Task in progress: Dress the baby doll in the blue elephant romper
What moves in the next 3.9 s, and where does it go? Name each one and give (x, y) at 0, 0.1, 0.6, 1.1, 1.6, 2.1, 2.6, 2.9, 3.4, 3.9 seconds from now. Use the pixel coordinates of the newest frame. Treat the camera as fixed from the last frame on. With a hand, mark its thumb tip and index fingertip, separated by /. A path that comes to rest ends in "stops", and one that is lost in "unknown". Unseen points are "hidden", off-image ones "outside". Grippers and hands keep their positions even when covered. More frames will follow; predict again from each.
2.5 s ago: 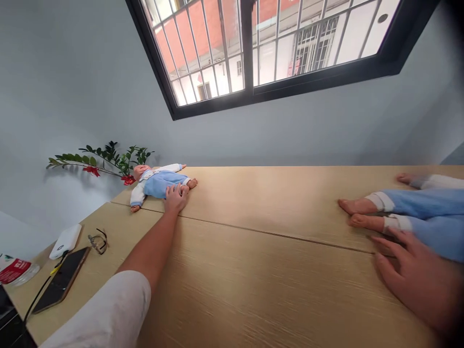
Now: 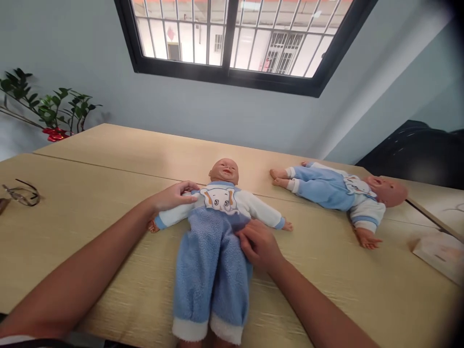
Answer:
baby doll in white top: (220, 215) (214, 217) (205, 216) (199, 220) (209, 214) (204, 218) (217, 217) (228, 219) (228, 213) (215, 205)
blue elephant romper: (215, 249) (213, 253) (207, 255) (199, 258) (204, 246) (202, 256) (212, 255) (219, 265) (229, 254) (231, 242)
left hand: (197, 199)/(200, 191) (189, 206)/(194, 197) (189, 209)/(192, 207) (191, 216)/(192, 205) (196, 227)/(199, 232) (202, 237)/(205, 244) (198, 216)/(200, 209) (223, 214)/(228, 202) (233, 206)/(233, 203) (218, 188)/(218, 187)
right hand: (240, 233)/(239, 241) (238, 233)/(239, 244) (203, 192)/(197, 193) (204, 189)/(200, 193) (211, 178)/(208, 182) (206, 179)/(205, 182) (249, 204)/(237, 192) (246, 207)/(240, 202) (263, 207)/(269, 215) (260, 216)/(269, 232)

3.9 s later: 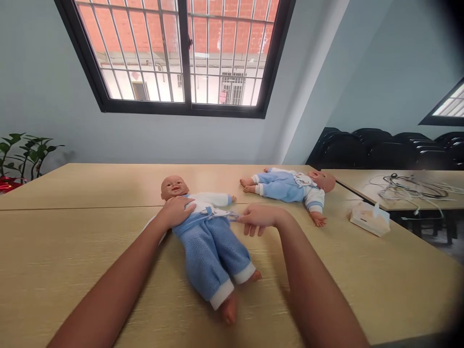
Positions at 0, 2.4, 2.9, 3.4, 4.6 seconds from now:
baby doll in white top: (194, 218) (205, 228) stops
blue elephant romper: (209, 244) hidden (338, 329) (269, 244) (225, 310)
left hand: (195, 203)/(196, 203) (239, 317)/(243, 277) (231, 282)/(245, 258) (190, 261)/(203, 252) (206, 254)/(214, 235)

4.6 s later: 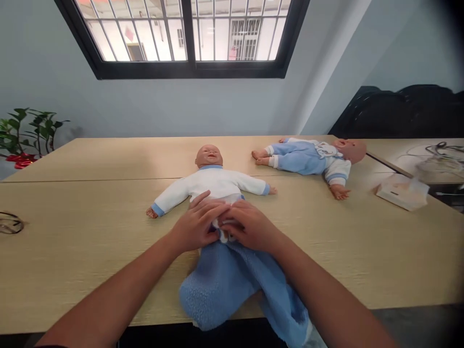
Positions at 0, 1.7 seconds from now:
left hand: (218, 225)/(227, 206) (209, 245)/(213, 246)
right hand: (224, 224)/(223, 224) (235, 260)/(218, 250)

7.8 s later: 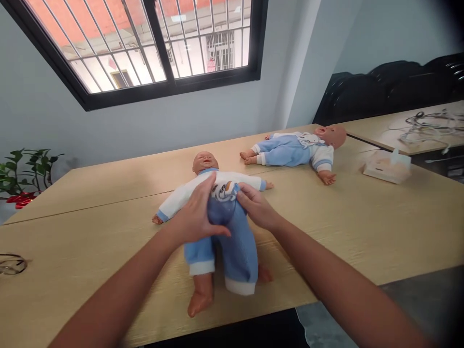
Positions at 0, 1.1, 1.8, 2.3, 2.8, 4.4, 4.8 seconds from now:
blue elephant romper: (225, 230) (224, 229) (222, 220) (224, 229) (238, 242) (242, 222) (236, 215)
left hand: (223, 231)/(214, 187) (235, 229)/(230, 225) (217, 220)/(227, 208) (221, 228)/(225, 225) (231, 230)/(239, 230) (229, 215)/(236, 200) (230, 213)/(230, 198)
right hand: (237, 188)/(229, 190) (233, 209)/(233, 209) (244, 208)/(240, 197) unknown

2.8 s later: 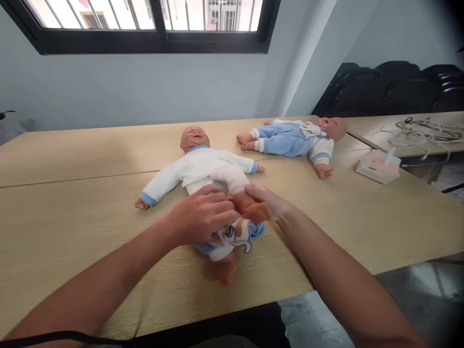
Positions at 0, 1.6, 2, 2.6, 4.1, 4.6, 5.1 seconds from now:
baby doll in white top: (207, 176) (211, 171) (205, 169) (214, 182) (206, 181) (212, 186) (218, 198)
blue elephant romper: (231, 235) (237, 213) (230, 204) (231, 208) hidden (231, 213) (231, 218)
left hand: (224, 222)/(234, 222) (223, 204)/(234, 188) (224, 203)/(227, 185) (252, 250)/(260, 244) unknown
right hand: (236, 185)/(225, 186) (231, 182)/(227, 186) (242, 172)/(229, 188) (250, 162)/(248, 173) (265, 249)/(269, 232) (300, 245)/(296, 233) outside

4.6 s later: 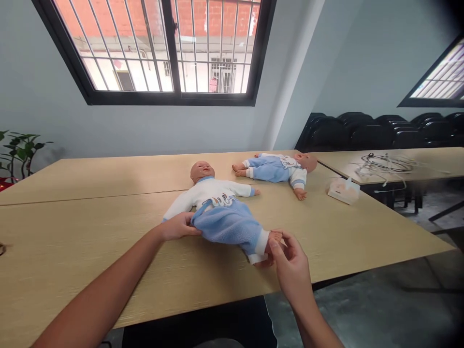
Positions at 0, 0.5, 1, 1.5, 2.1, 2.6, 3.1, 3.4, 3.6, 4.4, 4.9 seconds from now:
baby doll in white top: (212, 201) (216, 207) (214, 208) (212, 207) (204, 216) (209, 214) (209, 214) (214, 213) stops
blue elephant romper: (226, 223) (226, 230) (221, 231) (217, 232) (200, 244) (207, 235) (210, 241) (221, 247) (220, 246) (217, 244) (213, 235)
left hand: (204, 230)/(207, 224) (196, 212)/(194, 210) (190, 253)/(186, 241) (246, 300)/(256, 294) (190, 324)/(191, 322) (184, 329)/(187, 323) (231, 331)/(221, 342) (194, 240)/(197, 239) (189, 214)/(189, 209) (181, 213)/(183, 213) (185, 216)/(180, 217)
right hand: (268, 236)/(269, 233) (243, 323)/(247, 313) (190, 320)/(186, 324) (240, 231)/(234, 226) (228, 229)/(232, 238) (240, 209)/(236, 209) (221, 207)/(216, 196) (197, 210)/(196, 208) (196, 208)/(197, 209) unknown

